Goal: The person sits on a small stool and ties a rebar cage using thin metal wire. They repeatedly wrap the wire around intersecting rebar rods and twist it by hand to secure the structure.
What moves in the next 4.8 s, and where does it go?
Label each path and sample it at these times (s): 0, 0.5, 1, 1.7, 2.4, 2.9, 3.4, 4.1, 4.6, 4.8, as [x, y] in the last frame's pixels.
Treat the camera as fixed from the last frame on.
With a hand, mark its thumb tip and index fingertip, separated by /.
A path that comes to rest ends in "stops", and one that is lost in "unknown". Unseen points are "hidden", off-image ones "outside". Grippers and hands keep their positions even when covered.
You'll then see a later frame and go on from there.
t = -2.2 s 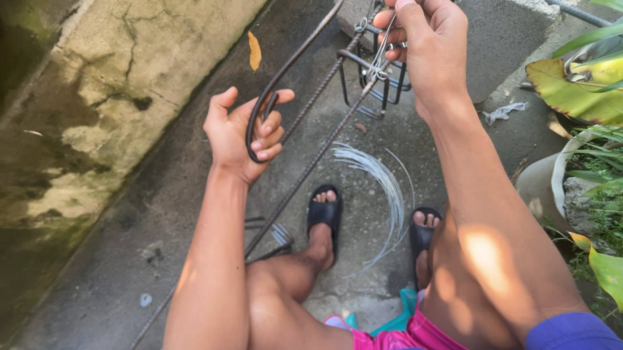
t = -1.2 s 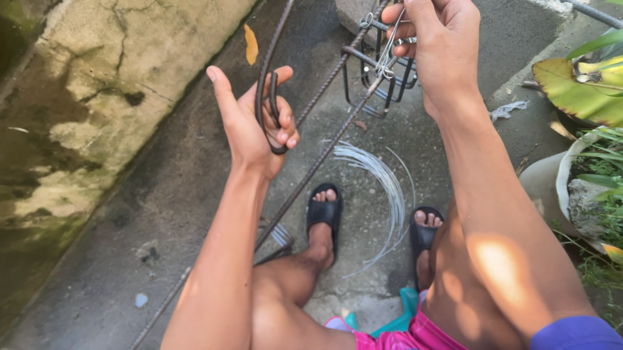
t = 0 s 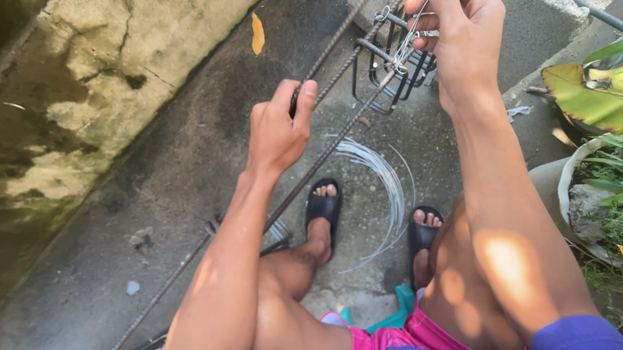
bent rebar tying hook: [310, 76] [316, 86] [273, 68] [256, 91] [277, 98] [279, 97] [279, 105] [271, 102] [290, 111] [274, 99]
short piece of thin tie wire: [411, 32] [413, 30] [394, 27] [372, 32] [359, 59] [363, 72] [354, 71] [358, 75] [358, 77] [358, 80]
left hand: [311, 89]/[305, 99] [317, 98]/[297, 114] [280, 77]/[278, 104] [265, 108]/[275, 125] [278, 104]/[287, 118] [278, 104]/[287, 112] [283, 111]/[283, 129] [271, 112]/[278, 118] [291, 119]/[295, 129] [274, 108]/[279, 118]
right hand: outside/[418, 4] outside [400, 6]/[384, 8] [369, 24]/[369, 31] [358, 57]/[357, 58] [362, 76]/[356, 73] [355, 74]/[353, 72] [355, 82]/[358, 76] [356, 86]/[358, 79] [359, 88]/[359, 83]

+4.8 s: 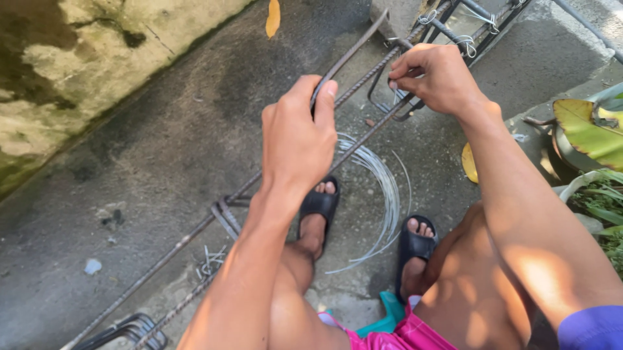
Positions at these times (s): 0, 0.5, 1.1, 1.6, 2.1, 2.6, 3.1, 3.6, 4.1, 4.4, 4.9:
bent rebar tying hook: [331, 75] [344, 82] [342, 82] [342, 92] [346, 93] [368, 86] [374, 61] [337, 92] [367, 111] [408, 124] [399, 118]
short piece of thin tie wire: [393, 77] [392, 70] [398, 44] [394, 36] [400, 31] [402, 34] [399, 35] [400, 46] [411, 42] [432, 33] [427, 36]
left hand: [331, 85]/[329, 98] [343, 92]/[338, 112] [341, 95]/[335, 111] [338, 104]/[331, 127] [339, 104]/[345, 132] [372, 79]/[385, 75] [405, 84]/[380, 64] [319, 44]/[337, 73] [322, 87]/[349, 91] [383, 142]/[400, 142] [364, 139]/[379, 148]
right hand: [392, 84]/[393, 79] [387, 76]/[393, 69] [391, 47]/[406, 46] [393, 23]/[406, 24] [394, 18]/[385, 33] [395, 19]/[390, 43] [394, 25]/[387, 43] [397, 37]/[389, 42] [389, 63]/[399, 29] [387, 57]/[399, 32] [390, 63]/[397, 38]

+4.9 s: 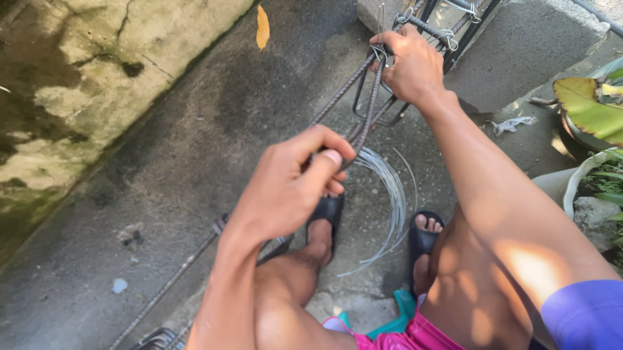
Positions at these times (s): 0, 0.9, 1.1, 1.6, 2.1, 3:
bent rebar tying hook: [364, 132] [432, 108] [415, 91] [329, 42] [447, 115] hidden
short piece of thin tie wire: [379, 51] [392, 47] [404, 42] [402, 38] [393, 45] hidden
left hand: [332, 156]/[349, 163] [443, 148]/[420, 118] [421, 108]/[395, 89] [309, 40]/[300, 46] [480, 157]/[456, 138] unknown
right hand: [370, 66]/[374, 41] [377, 62]/[378, 40] [380, 62]/[379, 39] [373, 57]/[380, 40] [377, 58]/[370, 39] [386, 54]/[390, 42]

